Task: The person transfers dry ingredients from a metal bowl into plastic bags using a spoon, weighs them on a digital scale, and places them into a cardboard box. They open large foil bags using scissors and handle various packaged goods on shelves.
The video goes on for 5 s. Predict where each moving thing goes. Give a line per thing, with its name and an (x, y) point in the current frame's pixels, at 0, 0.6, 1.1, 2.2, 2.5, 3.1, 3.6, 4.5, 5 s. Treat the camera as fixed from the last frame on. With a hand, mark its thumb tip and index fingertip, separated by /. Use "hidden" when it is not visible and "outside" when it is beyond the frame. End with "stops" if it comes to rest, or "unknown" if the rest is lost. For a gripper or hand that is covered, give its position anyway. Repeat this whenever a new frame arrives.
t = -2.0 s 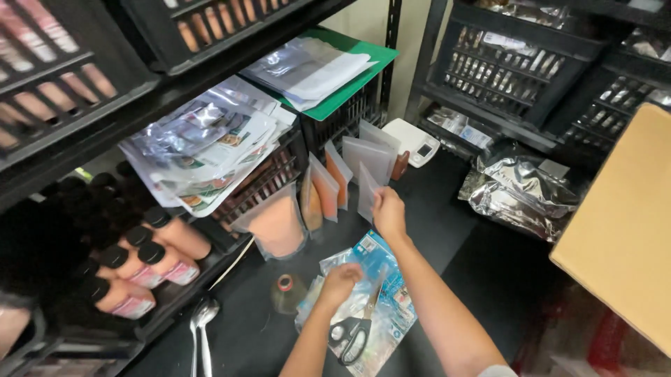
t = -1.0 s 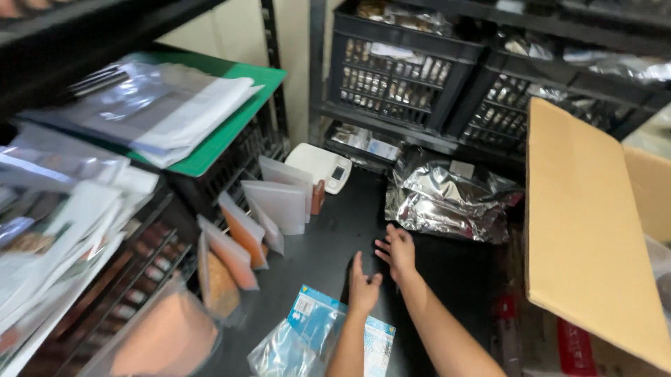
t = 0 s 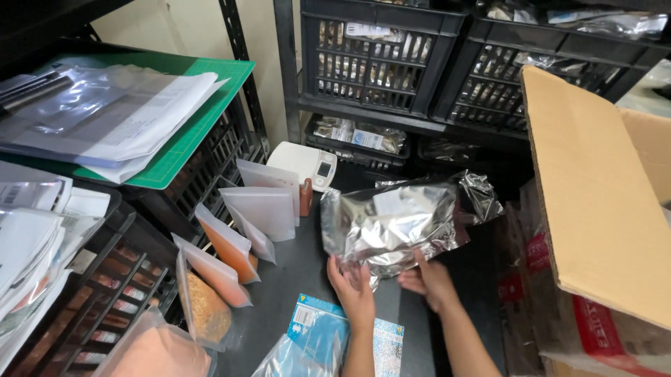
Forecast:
crinkled silver foil bag: (390, 225) (380, 220) (364, 230) (344, 343) (374, 370) stops
silver foil bag with white label: (477, 199) (470, 199) (459, 204) (455, 352) outside stops
bunch of crumpled clear plastic bags: (294, 358) (294, 358) (294, 358) (294, 358) (294, 358) (294, 358) (294, 358) (302, 370) outside
left hand: (362, 268)/(335, 256) (353, 272)/(352, 240) (349, 285)/(346, 252) outside outside outside outside outside outside
right hand: (416, 249)/(408, 264) (430, 233)/(417, 226) (413, 234)/(417, 231) outside outside outside outside outside/(298, 373) outside

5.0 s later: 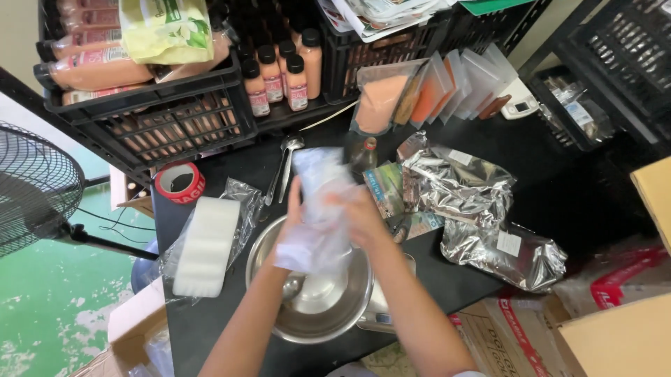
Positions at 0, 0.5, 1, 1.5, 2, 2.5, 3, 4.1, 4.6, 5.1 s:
steel mixing bowl: (310, 281) (310, 281) (310, 281) (310, 281) (310, 281) (310, 281) (310, 281) (310, 281) (300, 256) (291, 264)
bunch of crumpled clear plastic bags: (318, 209) (250, 300) (322, 240) (270, 269) outside outside (203, 336) (151, 354) stops
stack of white plastic bags: (207, 246) (207, 246) (207, 246) (207, 246) (207, 246) (207, 246) (207, 246) (207, 246) (202, 230) (204, 231)
blue and green packaging card: (401, 199) (401, 199) (388, 188) (391, 195) stops
left hand: (347, 224)/(307, 174) (258, 291)/(261, 286) (319, 242)/(327, 245) (277, 273)/(276, 268) outside outside (220, 352)/(210, 343) (217, 292)/(220, 287) (220, 251)/(202, 246) (232, 251)/(186, 221)
right hand: (320, 197)/(328, 194) (346, 198)/(346, 185) (370, 193)/(380, 189) (289, 285)/(291, 258) outside outside (225, 364)/(212, 355) (224, 326)/(219, 303) (340, 261)/(344, 231) (237, 308)/(226, 289)

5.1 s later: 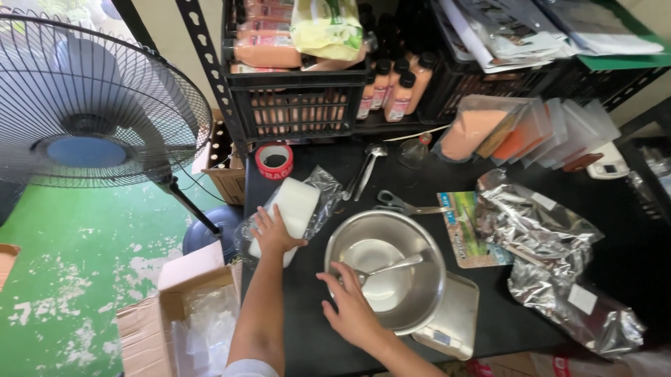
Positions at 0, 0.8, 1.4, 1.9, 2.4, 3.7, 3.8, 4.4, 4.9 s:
stack of white plastic bags: (287, 218) (282, 237) (283, 286) (286, 296) (281, 290) (308, 281) (308, 280) (298, 287) (296, 276)
clear plastic sleeve: (320, 194) (320, 194) (320, 194) (320, 194) (320, 194) (268, 207) (267, 208) (249, 216) (239, 227)
left hand: (307, 244)/(272, 205) (283, 245)/(278, 219) (270, 281)/(271, 274) (273, 302)/(275, 286) (269, 271)/(273, 260) (270, 260)/(272, 257) (269, 259)/(272, 256) (268, 266)/(271, 261) (261, 257)/(264, 251)
right hand: (324, 301)/(317, 278) (284, 248)/(296, 240) (312, 307)/(310, 287) (295, 310)/(308, 287) (288, 295)/(316, 279) (320, 293)/(328, 297) (320, 291)/(327, 296) (304, 289)/(325, 284) (302, 280)/(324, 276)

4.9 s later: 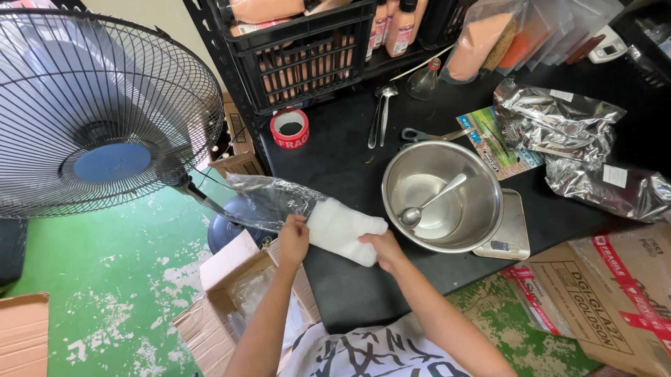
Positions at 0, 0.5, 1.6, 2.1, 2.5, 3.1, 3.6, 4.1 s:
stack of white plastic bags: (346, 231) (349, 228) (333, 232) (330, 240) (328, 245) (337, 220) (350, 215) (340, 222)
clear plastic sleeve: (275, 202) (270, 185) (258, 212) (257, 243) (252, 246) (266, 197) (284, 179) (274, 199)
left hand: (303, 227)/(303, 220) (311, 226)/(311, 220) (305, 232)/(305, 224) (308, 235)/(290, 222) (295, 218)/(293, 221) (320, 206)/(318, 207) (310, 207)/(311, 209) (321, 214)/(321, 214)
right hand: (352, 234)/(367, 227) (355, 229)/(371, 225) (338, 234)/(352, 229) (339, 240)/(351, 232) (338, 245)/(352, 229) (335, 223)/(352, 213) (352, 211)/(370, 210) (338, 220)/(356, 220)

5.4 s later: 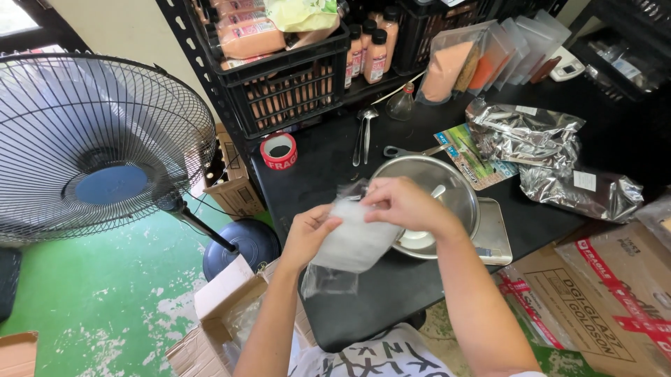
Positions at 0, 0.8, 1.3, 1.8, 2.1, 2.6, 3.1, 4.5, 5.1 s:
steel mixing bowl: (428, 206) (428, 206) (428, 206) (428, 206) (428, 206) (428, 206) (428, 206) (424, 209) (421, 235)
stack of white plastic bags: (354, 239) (330, 229) (325, 225) (338, 242) (310, 236) (309, 215) (322, 236) (297, 199) (294, 202)
clear plastic sleeve: (348, 239) (330, 212) (322, 208) (324, 199) (322, 217) (308, 195) (324, 244) (304, 208) (297, 231)
left hand: (342, 217)/(346, 210) (301, 190)/(310, 185) (272, 185)/(285, 182) (318, 205)/(315, 176) (308, 203)/(323, 196) (270, 175)/(285, 173) (307, 276)/(314, 278) (302, 211)/(290, 191) (348, 195)/(353, 194)
right hand: (361, 222)/(360, 212) (358, 188)/(355, 179) (369, 180)/(366, 178) (319, 202)/(319, 191) (342, 209)/(364, 147) (341, 164)/(334, 162) (352, 270)/(348, 273) (435, 201)/(454, 176) (472, 229)/(468, 212)

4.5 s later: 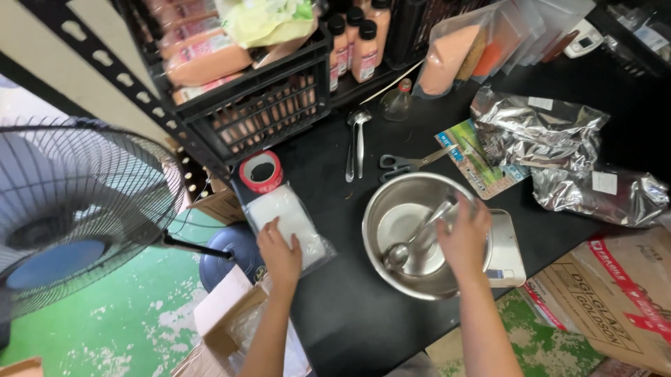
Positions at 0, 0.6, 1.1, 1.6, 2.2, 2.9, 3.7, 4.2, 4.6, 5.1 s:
crinkled silver foil bag: (538, 129) (538, 129) (538, 129) (538, 129) (539, 130) (386, 166) (374, 185) (402, 205) (392, 205) (395, 202)
steel mixing bowl: (426, 236) (424, 257) (412, 257) (397, 259) (406, 249) stops
large metal spoon: (417, 236) (417, 236) (417, 236) (417, 236) (417, 236) (417, 236) (399, 247) (393, 255) (405, 255) (433, 216)
clear plastic sleeve: (294, 232) (287, 261) stops
left hand: (292, 237)/(276, 218) (340, 207)/(346, 204) (369, 237)/(354, 206) (340, 257)/(334, 247) (351, 245)/(335, 226) (394, 209)/(355, 180) (355, 215)/(338, 210) (412, 208)/(387, 191) (393, 210)/(378, 212) (392, 232)/(374, 213)
right hand: (438, 223)/(458, 194) (478, 249)/(473, 227) (439, 188)/(435, 174) (453, 159)/(459, 135) (531, 111)/(527, 107) (438, 168)/(444, 164) (410, 268)/(393, 259) (407, 264)/(399, 259) (402, 263)/(396, 262) (445, 222)/(447, 227)

